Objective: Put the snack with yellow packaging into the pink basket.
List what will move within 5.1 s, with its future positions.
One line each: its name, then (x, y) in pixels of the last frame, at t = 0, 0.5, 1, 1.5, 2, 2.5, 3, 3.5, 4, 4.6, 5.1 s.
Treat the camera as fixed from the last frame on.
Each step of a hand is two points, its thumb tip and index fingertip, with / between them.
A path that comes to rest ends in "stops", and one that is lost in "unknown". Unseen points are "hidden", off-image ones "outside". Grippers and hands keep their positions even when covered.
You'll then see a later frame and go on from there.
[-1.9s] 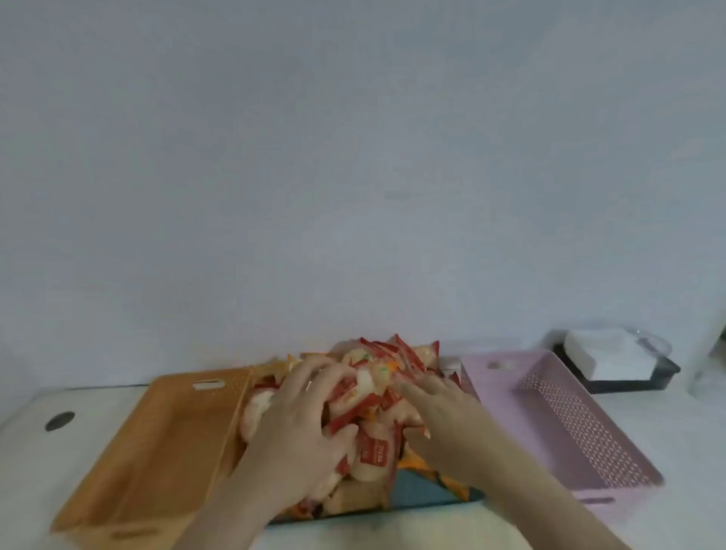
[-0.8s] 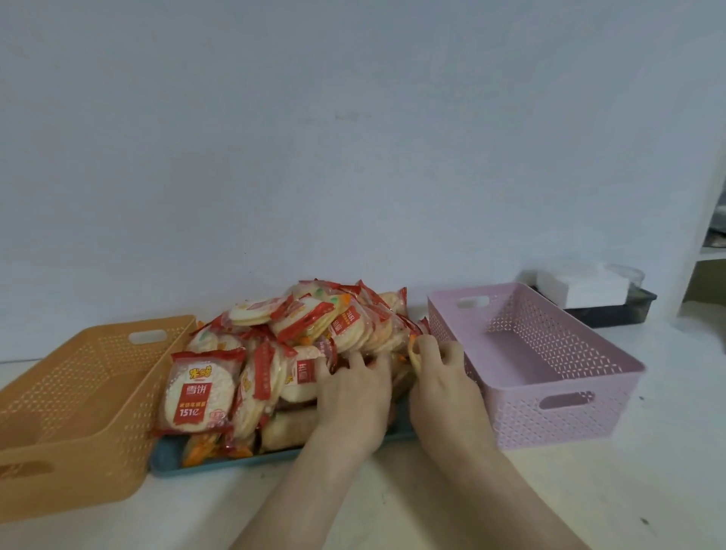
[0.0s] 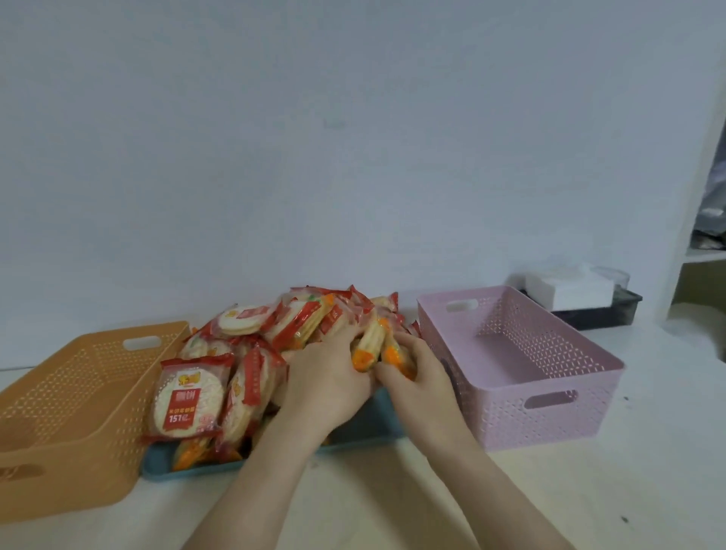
yellow snack packet: (370, 341) (481, 360) (481, 360) (481, 360) (481, 360) (481, 360) (481, 360) (481, 360) hidden hidden hidden
yellow snack packet: (398, 356) (464, 375) (536, 396) (536, 396) (536, 396) (536, 396) (536, 396) hidden hidden hidden hidden
yellow snack packet: (278, 428) (278, 428) (278, 428) (278, 428) (310, 427) (310, 425) (335, 407) (345, 411) (317, 347) (487, 382) (487, 382)
bunch of yellow snack packets: hidden hidden hidden hidden hidden hidden (358, 392) (376, 407) (377, 338) (493, 348) (493, 348)
left hand: (385, 356)/(385, 326) (441, 352)/(428, 277) (272, 445)/(257, 350) (241, 423)/(260, 367) (304, 429)/(302, 388) (312, 440)/(301, 391) (338, 412)/(327, 378) (355, 424)/(353, 375) (323, 308)/(335, 284) (407, 287)/(421, 256) (313, 360)/(317, 338)
right hand: (376, 365)/(383, 329) (484, 323)/(517, 263) (313, 441)/(322, 381) (283, 412)/(324, 350) (337, 377)/(344, 354) (336, 423)/(343, 395) (355, 396)/(330, 371) (346, 384)/(340, 344) (330, 297)/(322, 285) (527, 273)/(510, 247) (331, 356)/(339, 301)

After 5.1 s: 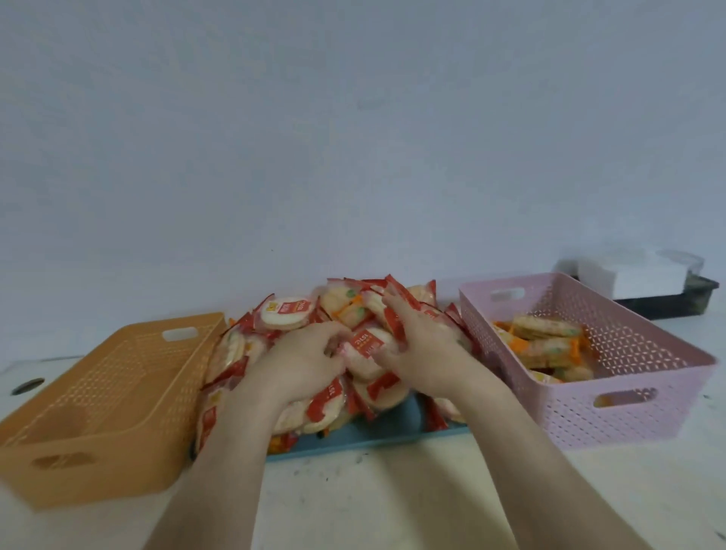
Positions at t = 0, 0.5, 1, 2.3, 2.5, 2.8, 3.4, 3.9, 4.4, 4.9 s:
bunch of red rice cracker packets: (365, 361) (372, 348) (334, 367) (329, 364) (342, 411) (347, 446) (196, 335) (99, 411) stops
bunch of red rice cracker packets: hidden hidden hidden hidden (213, 423) (213, 423) (213, 423) (213, 423) (213, 423) (240, 397)
bunch of yellow snack packets: hidden hidden hidden hidden hidden hidden (272, 425) (272, 425) (271, 416) (270, 407)
left hand: (353, 354)/(356, 331) (372, 375)/(379, 357) (317, 391)/(316, 364) (300, 371)/(302, 386) (270, 400)/(284, 397) (284, 425)/(293, 401) (70, 299)/(96, 296) (24, 327)/(65, 300) (277, 428)/(273, 368) (243, 384)/(234, 351)
right hand: (373, 350)/(378, 292) (390, 295)/(392, 287) (380, 380)/(380, 302) (393, 316)/(396, 293) (387, 399)/(396, 407) (369, 428)/(365, 429) (208, 311)/(206, 328) (141, 289)/(197, 301) (278, 412)/(277, 370) (284, 388)/(278, 389)

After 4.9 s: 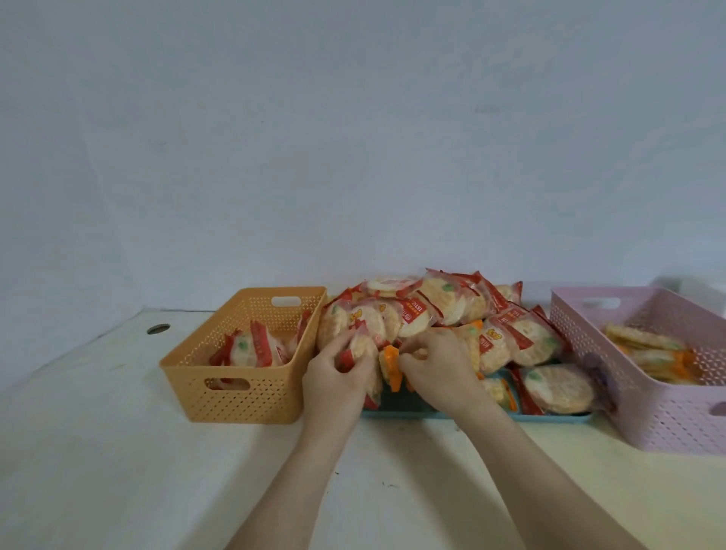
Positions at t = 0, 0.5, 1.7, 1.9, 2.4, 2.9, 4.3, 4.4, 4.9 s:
pink plastic basket: (651, 365) (651, 365) (651, 365) (651, 365) (651, 365) (651, 365) (651, 365) (651, 365) (684, 353)
bunch of red rice cracker packets: (361, 357) (365, 312) (276, 316) stops
bunch of yellow snack packets: (391, 367) (383, 394) (383, 394) (375, 402) (389, 375) (405, 370) (657, 229) (677, 301) (674, 339)
yellow snack packet: hidden hidden hidden hidden hidden (417, 348) (714, 274) (697, 359) (725, 367)
left hand: (369, 345)/(359, 317) (375, 334)/(358, 279) (394, 332)/(379, 321) (385, 341)/(366, 340) (411, 355)/(379, 351) (413, 378)/(401, 357) (675, 227)/(645, 210) (696, 278)/(649, 249) (630, 338)/(633, 333)
right hand: (399, 354)/(390, 356) (373, 321)/(400, 296) (370, 393)/(400, 332) (357, 406)/(398, 352) (402, 374)/(425, 369) (407, 369)/(416, 368) (687, 290)/outside (681, 327)/(699, 287) outside

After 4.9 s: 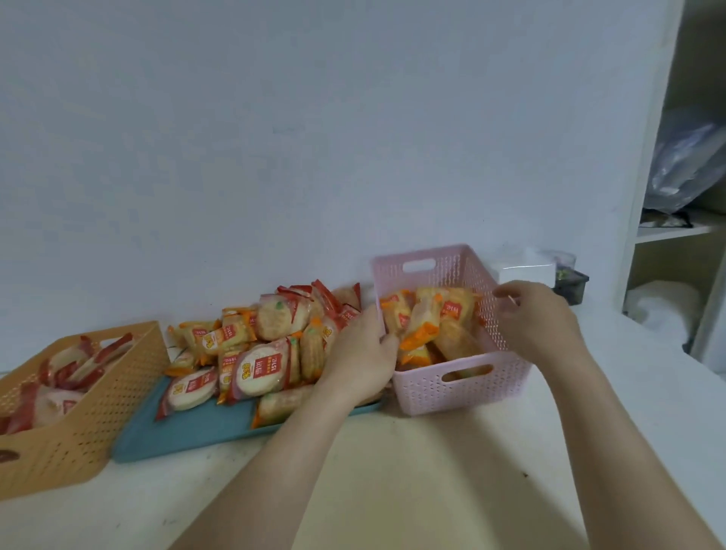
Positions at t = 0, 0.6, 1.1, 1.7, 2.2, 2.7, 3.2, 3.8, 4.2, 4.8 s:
pink plastic basket: (448, 331) (283, 387) (263, 395) stops
bunch of yellow snack packets: (422, 323) (422, 323) (257, 417) (254, 424) (252, 430) hidden hidden hidden hidden (199, 460)
yellow snack packet: (456, 340) (456, 340) (298, 413) (294, 389) (281, 422) hidden hidden (312, 410) (326, 424) hidden
left hand: (389, 329)/(396, 323) (202, 420)/(206, 364) (213, 459)/(256, 391) (252, 411)/(258, 380) (242, 443)/(227, 427) (285, 456)/(299, 437) (279, 444)/(279, 445) (279, 438)/(286, 439) (276, 432)/(243, 448) (273, 409)/(278, 417)
right hand: (509, 305)/(495, 286) (325, 370)/(322, 335) (267, 444)/(247, 417) (269, 403)/(267, 393) (242, 440)/(257, 425) (279, 409)/(294, 360) (289, 427)/(265, 408) (279, 440)/(271, 402) (295, 431)/(300, 434) (275, 421)/(286, 439)

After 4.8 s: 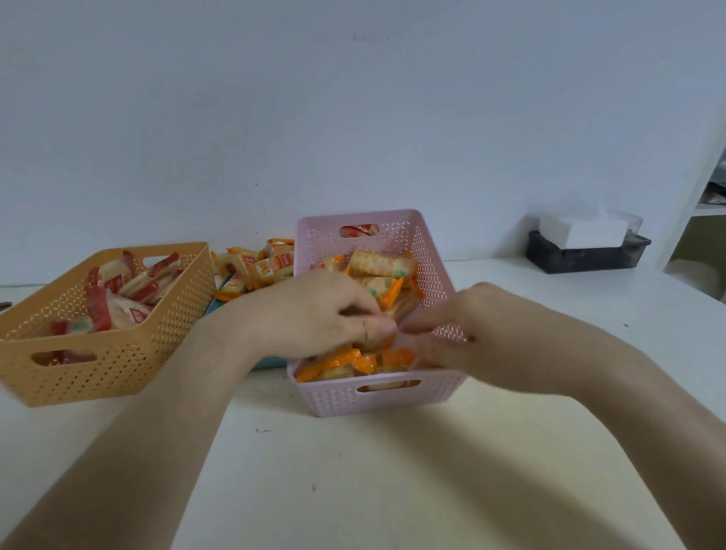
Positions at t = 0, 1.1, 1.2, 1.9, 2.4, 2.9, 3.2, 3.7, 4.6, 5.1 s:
yellow snack packet: (380, 264) (380, 264) (380, 264) (380, 264) (380, 264) (362, 265) (431, 308) (443, 331) (435, 339) (435, 339)
left hand: (395, 325)/(391, 336) (380, 339)/(372, 338) (377, 349)/(373, 342) (353, 334)/(330, 333) (390, 341)/(379, 340) (390, 325)/(360, 351) (388, 323)/(353, 349) (397, 341)/(392, 348) (329, 318)/(340, 286) (339, 299)/(345, 240)
right hand: (405, 336)/(409, 356) (354, 333)/(333, 298) (357, 333)/(349, 300) (375, 329)/(361, 321) (403, 284)/(384, 269) (358, 268)/(378, 268) (413, 262)/(443, 279) (415, 334)/(409, 329) (408, 328)/(367, 312) (393, 309)/(364, 276)

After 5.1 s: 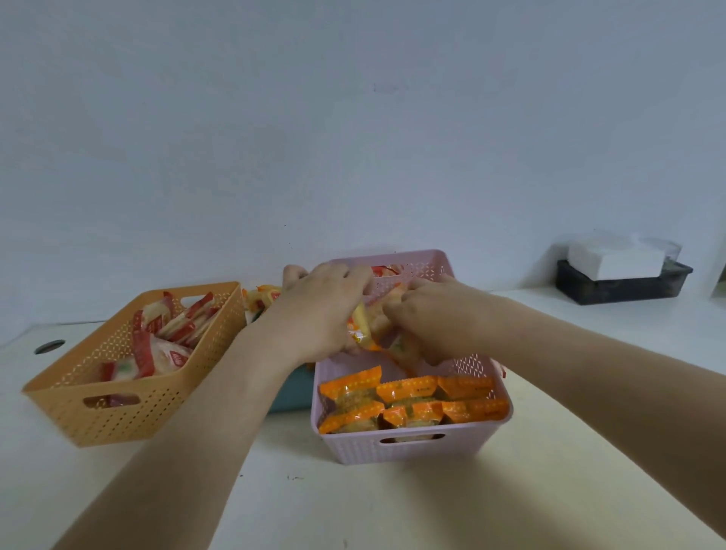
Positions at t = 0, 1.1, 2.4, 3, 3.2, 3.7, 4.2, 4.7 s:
yellow snack packet: (404, 311) (404, 311) (404, 311) (404, 311) (404, 311) (402, 307) (388, 320) (396, 340)
left hand: (366, 342)/(371, 284) (411, 346)/(393, 356) (438, 384)/(434, 326) (417, 373)/(410, 370) (421, 391)/(407, 376) (373, 290)/(392, 288) (290, 291)/(306, 292) (368, 330)/(366, 347)
right hand: (420, 351)/(390, 317) (413, 352)/(383, 330) (439, 353)/(411, 338) (427, 354)/(411, 336) (435, 353)/(422, 356) (405, 306)/(394, 283) (379, 324)/(387, 304) (373, 308)/(401, 315)

